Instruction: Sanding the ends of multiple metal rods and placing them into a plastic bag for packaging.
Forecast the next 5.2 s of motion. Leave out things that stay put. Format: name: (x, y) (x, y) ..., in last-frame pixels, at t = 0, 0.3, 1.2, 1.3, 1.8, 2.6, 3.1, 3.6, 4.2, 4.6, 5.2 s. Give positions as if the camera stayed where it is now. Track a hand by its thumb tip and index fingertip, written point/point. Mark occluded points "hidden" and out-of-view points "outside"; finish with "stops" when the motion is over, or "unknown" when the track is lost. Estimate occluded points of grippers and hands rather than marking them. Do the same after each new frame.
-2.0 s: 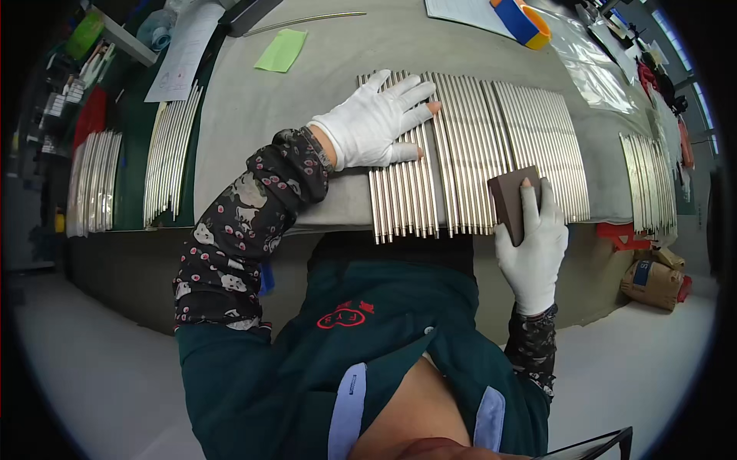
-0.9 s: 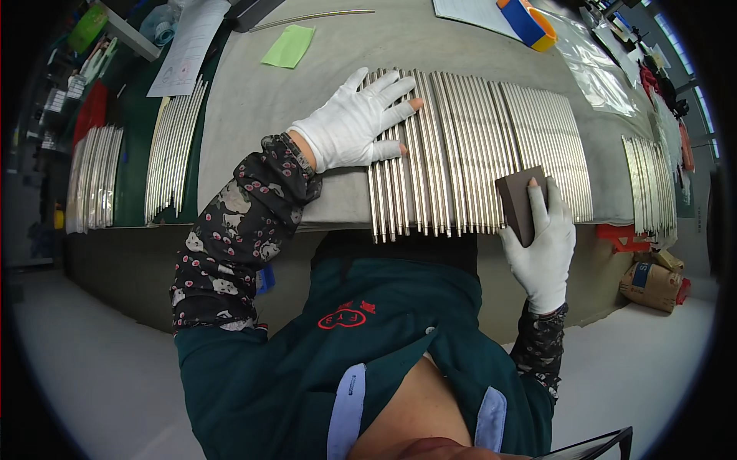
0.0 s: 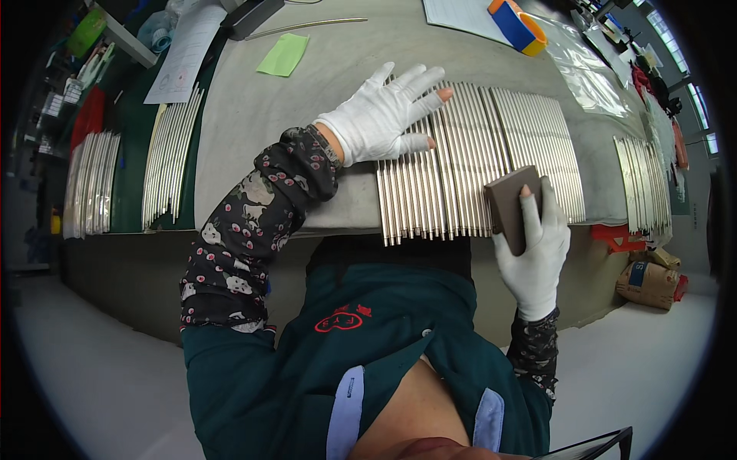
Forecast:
dark brown sanding block: (512, 205) (411, 267) (606, 187) (617, 184) (599, 159) (599, 159) (599, 159) (599, 159) (599, 159) (599, 159) (595, 134)
row of shiny metal rods: (474, 159) (479, 161) (479, 170) (479, 168) (452, 158) (456, 153) (437, 140) (422, 137) (442, 132) (438, 139) (445, 138)
left hand: (433, 146)/(444, 86) (397, 91)/(398, 41) (446, 186)/(470, 138) (435, 184)/(458, 136) (359, 174)/(378, 119) (336, 190)/(340, 113) (311, 166)/(310, 99) (303, 159)/(300, 98) (314, 147)/(308, 93) (374, 158)/(384, 108) (479, 144)/(502, 106)
right hand: (506, 233)/(529, 185) (422, 282)/(401, 271) (573, 212)/(609, 181) (591, 199)/(623, 176) (557, 176)/(570, 142) (430, 229)/(436, 161) (489, 197)/(512, 140) (510, 189)/(517, 147) (540, 182)/(541, 174) (565, 174)/(566, 164) (581, 155)/(606, 140)

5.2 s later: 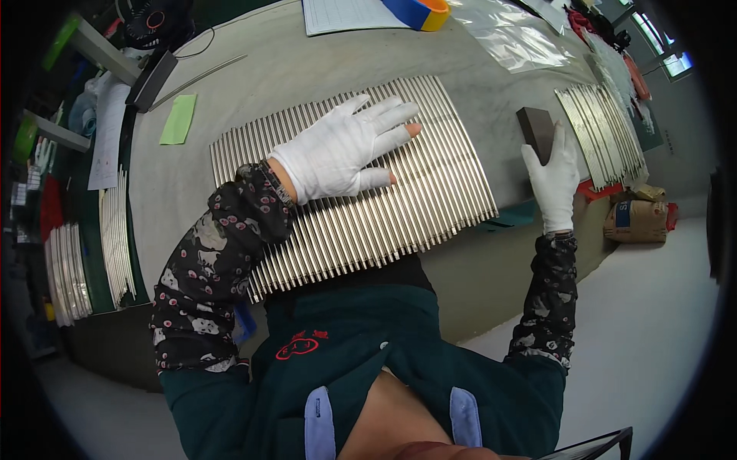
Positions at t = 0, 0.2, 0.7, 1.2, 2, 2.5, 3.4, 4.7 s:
dark brown sanding block: (538, 135) (543, 134) (473, 217) (464, 183) (525, 231) (530, 228) (501, 224) (512, 249)
row of shiny metal rods: (355, 184) (362, 181) (357, 180) (357, 177) (366, 176) (371, 173) (357, 170) hidden
left hand: (394, 181)/(416, 126) (402, 187)/(421, 137) (403, 189)/(420, 136) (409, 188)/(427, 134) (418, 184)/(438, 127) (433, 176)/(443, 123) (416, 180)/(433, 125) unknown
right hand: (527, 148)/(555, 124) (528, 150)/(553, 124) (470, 258)/(481, 214) (466, 226)/(470, 181) (507, 263)/(529, 224) (506, 262)/(530, 223) (479, 257)/(496, 216) (487, 273)/(502, 239)

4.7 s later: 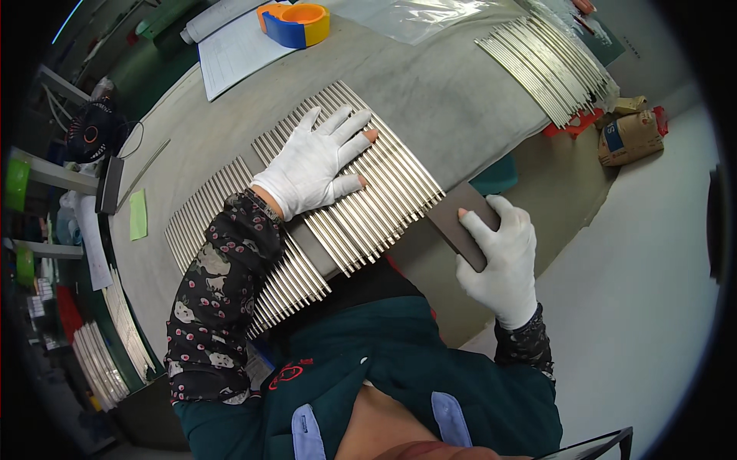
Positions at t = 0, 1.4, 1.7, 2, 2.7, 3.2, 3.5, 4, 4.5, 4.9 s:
dark brown sanding block: (463, 222) hidden (491, 217) (504, 198) (529, 153) (497, 165) (521, 155) (502, 162) (489, 177) (533, 155)
single shiny metal rod: hidden (396, 129) (402, 126) (400, 127) (402, 120) (404, 118) (406, 118) stops

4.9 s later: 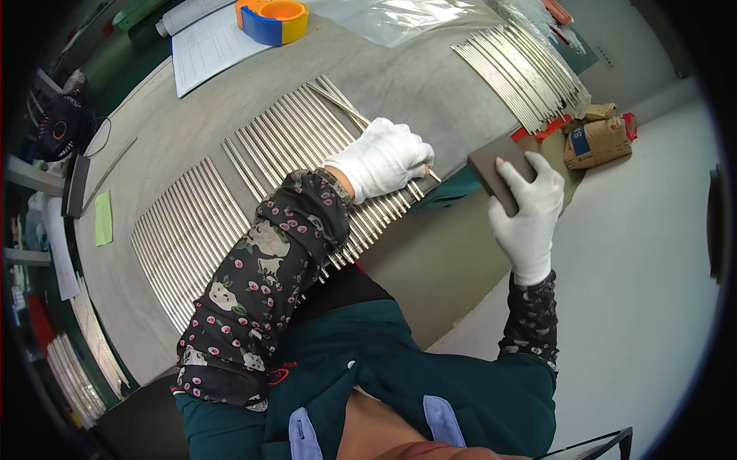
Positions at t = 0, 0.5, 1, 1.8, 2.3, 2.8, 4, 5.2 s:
dark brown sanding block: (502, 172) (512, 170) (501, 181) (445, 208) (447, 217) (454, 223) (451, 204) (459, 201)
left hand: (428, 169)/(420, 166) (429, 172)/(419, 168) (417, 177)/(415, 170) (410, 175)/(422, 148) (412, 171)/(423, 143) (395, 177)/(412, 144) (401, 192)/(400, 179) (405, 192)/(400, 180)
right hand: (500, 198)/(501, 161) (507, 193)/(511, 157) (498, 209)/(504, 173) (453, 232)/(451, 198) (449, 247)/(450, 211) (455, 256)/(455, 219) (467, 229)/(465, 192) (464, 233)/(458, 197)

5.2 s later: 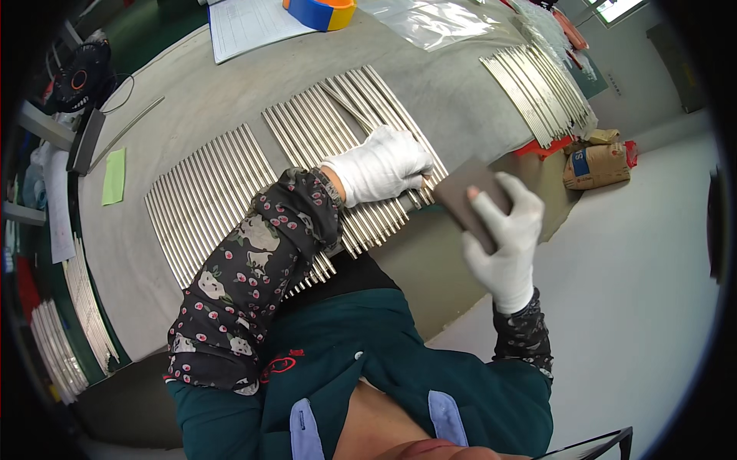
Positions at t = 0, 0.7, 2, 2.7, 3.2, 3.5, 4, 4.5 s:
dark brown sanding block: (473, 200) (441, 228) (506, 193) (475, 201) (483, 215) (478, 221) (463, 227) hidden
left hand: (420, 189)/(416, 177) (421, 192)/(414, 180) (400, 185)/(424, 154) (420, 167)/(422, 129) (421, 166)/(429, 118) (328, 204)/(344, 135) (352, 224)/(351, 213) (346, 236)/(353, 221)
right hand: (475, 232)/(474, 196) (446, 258)/(440, 226) (500, 217)/(518, 184) (471, 225)/(479, 190) (478, 241)/(488, 203) (474, 245)/(487, 209) (458, 256)/(469, 217) unknown

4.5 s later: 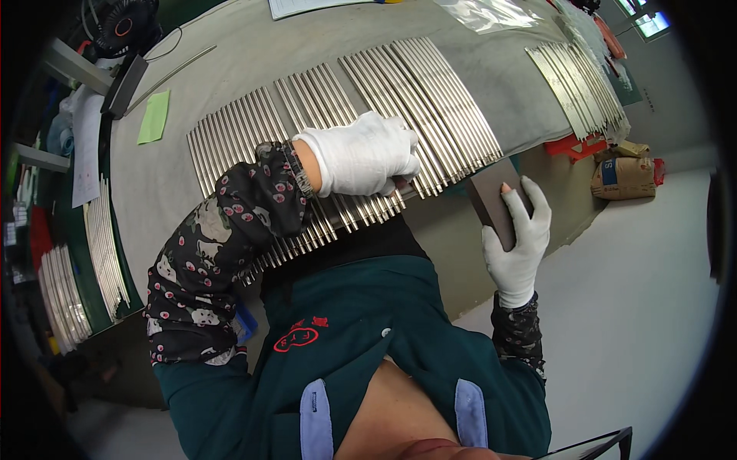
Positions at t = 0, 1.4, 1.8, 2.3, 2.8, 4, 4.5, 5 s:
dark brown sanding block: hidden (422, 229) (494, 182) (486, 186) (463, 198) (436, 216) (478, 189) (498, 184)
left hand: (391, 194)/(399, 180) (409, 186)/(412, 174) stops

